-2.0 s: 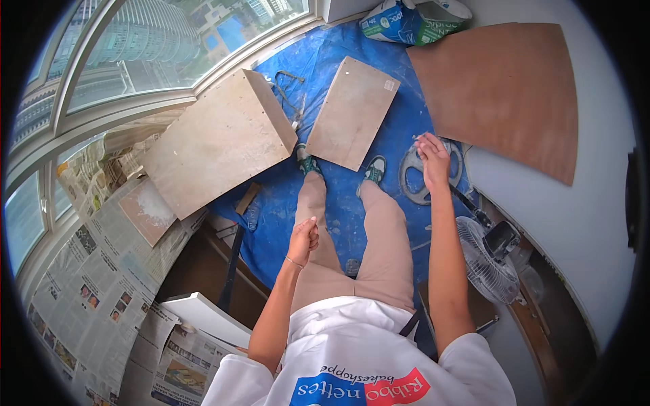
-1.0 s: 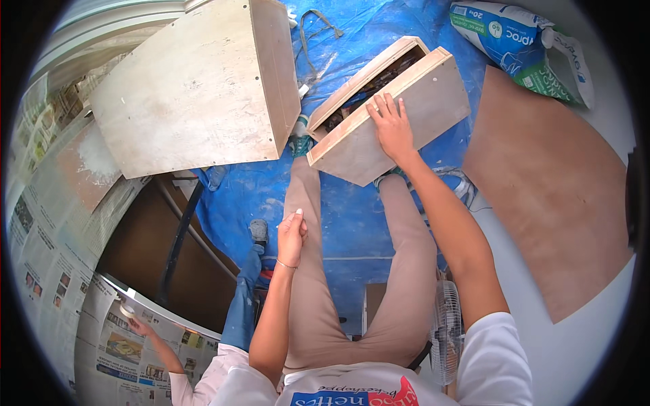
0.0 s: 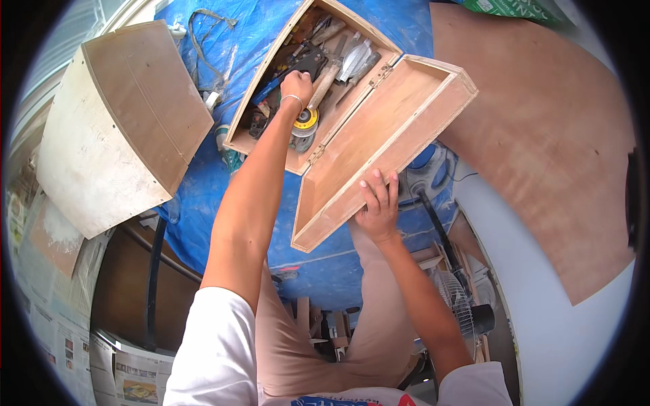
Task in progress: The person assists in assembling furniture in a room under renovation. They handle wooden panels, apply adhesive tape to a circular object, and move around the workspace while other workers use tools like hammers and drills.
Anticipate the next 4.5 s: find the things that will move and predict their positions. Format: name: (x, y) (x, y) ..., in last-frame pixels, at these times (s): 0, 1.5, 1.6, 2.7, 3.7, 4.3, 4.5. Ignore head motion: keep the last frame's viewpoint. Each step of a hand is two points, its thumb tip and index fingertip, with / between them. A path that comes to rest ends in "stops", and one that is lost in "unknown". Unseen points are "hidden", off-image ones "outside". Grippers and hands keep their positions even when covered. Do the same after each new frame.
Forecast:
wooden toolbox with hinged lid: (350, 117) (200, 337) (200, 337) hidden hidden hidden hidden
left hand: (307, 72)/(305, 81) (169, 367)/(198, 340) (168, 374)/(191, 348) (306, 389)/(305, 372) (354, 321)/(350, 309) (332, 350)/(334, 342) (334, 336)/(336, 329)
right hand: (364, 194)/(362, 182) (240, 347)/(253, 341) (227, 364)/(243, 359) (218, 376)/(217, 368) (235, 322)/(230, 320) (269, 349)/(265, 346) (272, 347)/(269, 345)

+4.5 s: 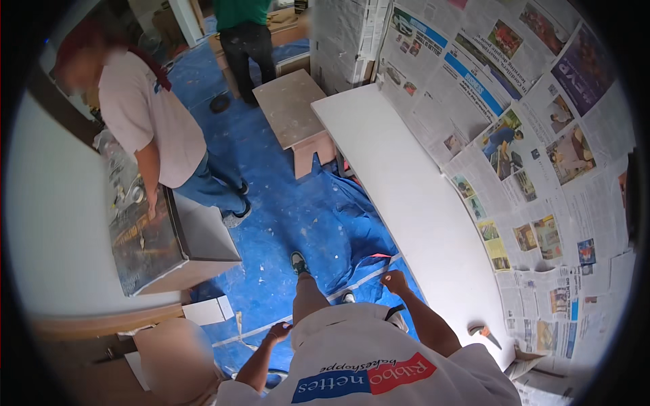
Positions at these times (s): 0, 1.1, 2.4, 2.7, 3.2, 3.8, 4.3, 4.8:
left hand: (293, 327)/(290, 325) (281, 121)/(282, 117) (239, 77)/(239, 81) (228, 85)/(226, 88) (213, 75)/(210, 76) (186, 68)/(186, 68) (156, 55)/(163, 56) (174, 35)/(180, 37)
right hand: (379, 281)/(383, 283) (286, 124)/(280, 127) (250, 94)/(251, 103) (228, 89)/(228, 97) (208, 69)/(209, 75) (201, 45)/(203, 48) (198, 39)/(196, 45) (206, 23)/(204, 29)

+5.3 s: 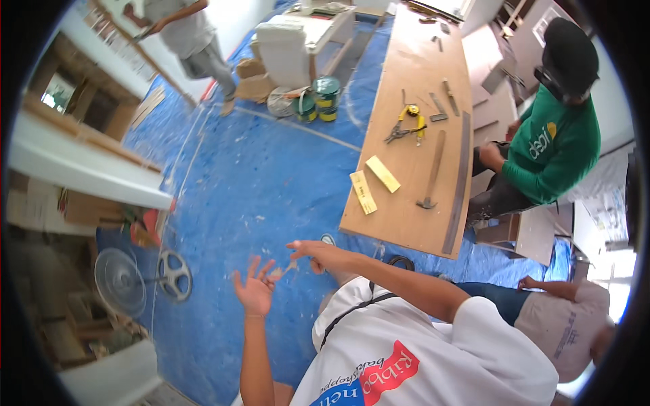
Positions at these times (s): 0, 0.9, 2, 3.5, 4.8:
roll of brown edge banding: (400, 265) (400, 265) (400, 265) (400, 265) (356, 261)
left hand: (235, 271)/(261, 257) (368, 235)/(360, 235) (294, 119)/(307, 151) (321, 171)/(325, 165) (309, 192)/(311, 178)
right hand: (304, 241)/(295, 245) (386, 207)/(375, 203) (323, 146)/(316, 154) (342, 251)/(340, 255) (342, 250)/(346, 254)

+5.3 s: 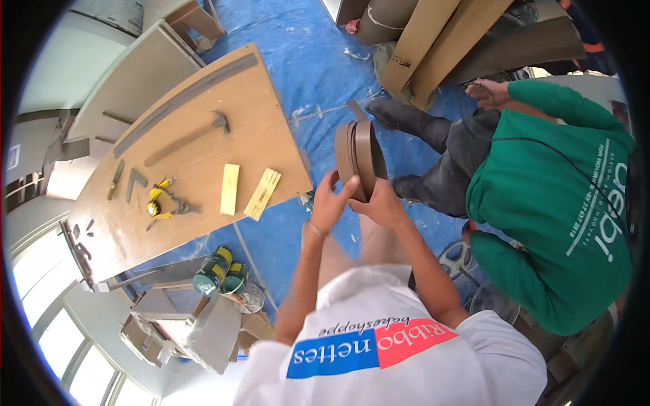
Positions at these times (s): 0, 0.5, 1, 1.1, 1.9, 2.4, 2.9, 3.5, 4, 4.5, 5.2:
roll of brown edge banding: (360, 159) (347, 128) (336, 71) (329, 51) outside outside outside hidden hidden hidden hidden
left hand: (355, 188)/(339, 174) (384, 206)/(395, 155) (382, 42)/(393, 39) outside/(374, 2) outside unknown
right hand: (351, 204)/(358, 193) (363, 238)/(378, 192) (492, 70)/(485, 54) (502, 70)/(495, 58) outside unknown

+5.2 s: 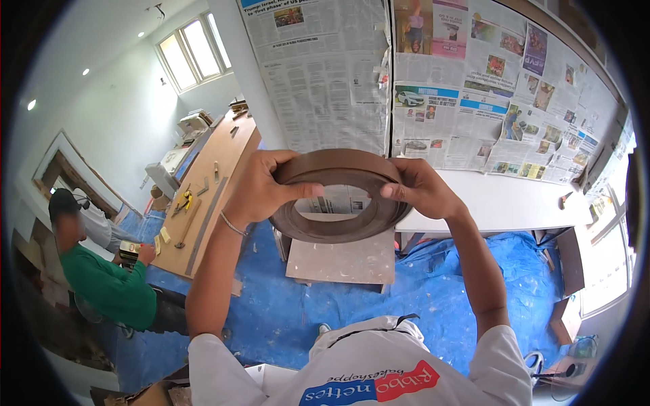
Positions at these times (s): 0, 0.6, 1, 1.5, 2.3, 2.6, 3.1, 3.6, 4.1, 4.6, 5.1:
roll of brown edge banding: (339, 195) (316, 201) (324, 174) (314, 135) (286, 146) (271, 145) (320, 184) (375, 189) (378, 195) (348, 190) (347, 179)
left hand: (323, 193)/(312, 178) (315, 190)/(328, 127) (311, 153)/(316, 131) (288, 112)/(289, 83) (256, 130)/(251, 112) (249, 135)/(245, 123) (309, 164)/(311, 140) (371, 174)/(355, 105) (361, 179)/(358, 147) (318, 172)/(301, 146) (322, 167)/(304, 134)
right hand: (378, 191)/(373, 174) (334, 168)/(341, 162) (390, 182)/(405, 143) (355, 270)/(415, 239) (521, 183)/(497, 168) (559, 186)/(540, 171) (497, 136)/(494, 115) (477, 128)/(459, 109) (398, 160)/(381, 147) (398, 206)/(397, 139) (414, 186)/(393, 146)

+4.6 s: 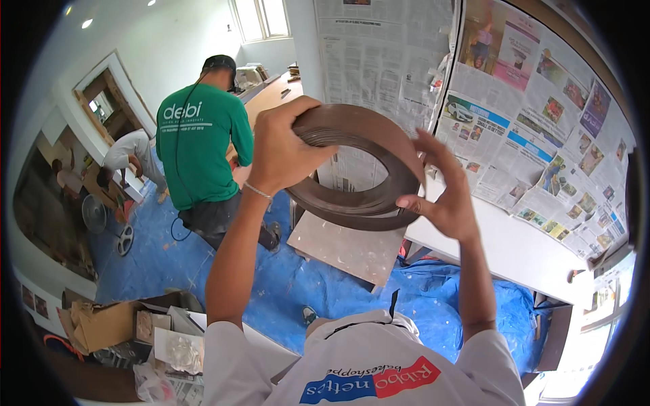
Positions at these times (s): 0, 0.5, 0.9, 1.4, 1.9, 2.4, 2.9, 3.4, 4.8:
roll of brown edge banding: (353, 166) (357, 157) (357, 162) (382, 178) (338, 190) (281, 281) (223, 308) (204, 319) hidden
left hand: (331, 142)/(322, 113) (338, 139)/(329, 103) (354, 143)/(350, 97) (366, 156)/(377, 111) (310, 188)/(285, 155) (275, 298)/(246, 264) (229, 320)/(223, 313) (211, 325)/(205, 317) (202, 297)/(211, 299)
right hand: (397, 199)/(417, 134) (418, 184)/(415, 141) (412, 161)/(403, 132) (392, 134)/(374, 128) (399, 211)/(384, 185) (294, 276)/(293, 260) (229, 316)/(220, 299) (206, 320)/(201, 312) (209, 287)/(213, 290)

